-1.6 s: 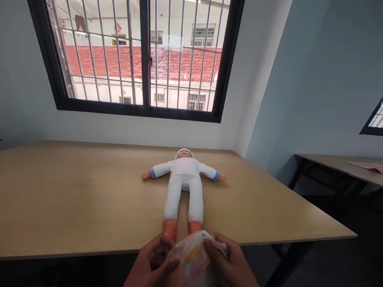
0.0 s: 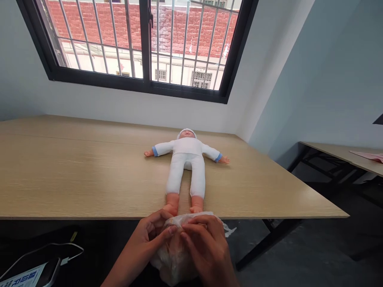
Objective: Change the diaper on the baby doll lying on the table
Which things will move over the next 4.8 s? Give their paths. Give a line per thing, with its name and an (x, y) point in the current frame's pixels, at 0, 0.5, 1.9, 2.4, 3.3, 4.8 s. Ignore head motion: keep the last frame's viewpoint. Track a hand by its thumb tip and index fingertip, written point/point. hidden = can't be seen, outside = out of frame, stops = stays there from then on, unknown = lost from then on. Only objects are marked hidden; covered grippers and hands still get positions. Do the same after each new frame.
white disposable diaper: (180, 247) (180, 250) (187, 243) (186, 247) (188, 249) (194, 246)
left hand: (181, 227)/(176, 231) (182, 235)/(183, 234) (178, 223)/(175, 232) (184, 233)/(184, 235) (186, 236)/(182, 237) (186, 236)/(181, 239)
right hand: (188, 234)/(185, 229) (189, 233)/(186, 229) (202, 228)/(199, 215) (190, 237)/(191, 217) (196, 233)/(196, 218) (213, 220)/(217, 223)

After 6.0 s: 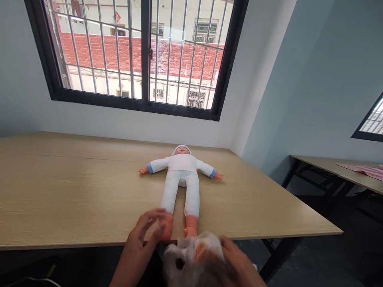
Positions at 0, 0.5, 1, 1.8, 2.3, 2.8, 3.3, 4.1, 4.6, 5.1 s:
baby doll in white outfit: (182, 172) (182, 171) (180, 171) (186, 159) (187, 162) (185, 170) stops
white disposable diaper: (193, 260) (234, 215) (261, 187) (218, 200) (194, 196) (189, 194) (191, 195) (185, 200) stops
left hand: (168, 223)/(165, 219) (173, 207)/(188, 221) (165, 187)/(187, 199) (187, 128)/(202, 141) (190, 138)/(207, 150) (177, 190)/(197, 201) (171, 195)/(191, 199) (178, 205)/(191, 222) (173, 213)/(184, 229) (170, 223)/(171, 232)

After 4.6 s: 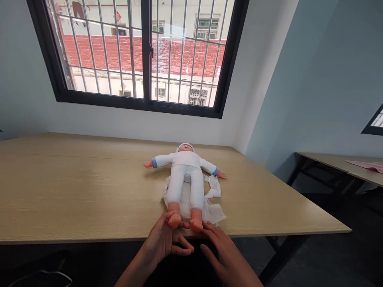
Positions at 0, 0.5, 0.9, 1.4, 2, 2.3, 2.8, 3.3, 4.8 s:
white disposable diaper: (189, 198) (189, 198) (189, 198) (188, 195) (188, 197) (188, 197) (188, 197) (188, 197) (192, 167)
left hand: (176, 210)/(187, 226) (173, 220)/(174, 229) (167, 197)/(164, 195) (156, 165)/(160, 165) (184, 198)/(176, 183) (179, 207)/(168, 216) (187, 208)/(176, 186) (163, 200)/(175, 194) (183, 163)/(186, 165)
right hand: (202, 247)/(196, 230) (202, 246)/(197, 231) (200, 184)/(196, 187) (211, 168)/(209, 173) (197, 208)/(189, 194) (195, 216)/(191, 211) (199, 226)/(194, 229) (223, 211)/(212, 212) (206, 163)/(200, 165)

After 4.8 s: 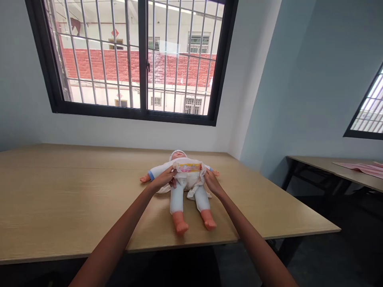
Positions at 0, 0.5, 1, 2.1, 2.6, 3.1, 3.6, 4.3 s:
white disposable diaper: (188, 175) (187, 175) (186, 175) (185, 175) (182, 178) stops
left hand: (179, 170)/(182, 172) (174, 167)/(176, 175) (178, 173)/(173, 177) (166, 172)/(164, 171) (197, 174)/(198, 173) (202, 181)/(201, 183) (207, 187)/(206, 182) (207, 189)/(204, 182)
right hand: (202, 170)/(196, 171) (200, 168)/(196, 174) (207, 163)/(200, 172) (201, 175)/(203, 174) (199, 173)/(198, 173) unknown

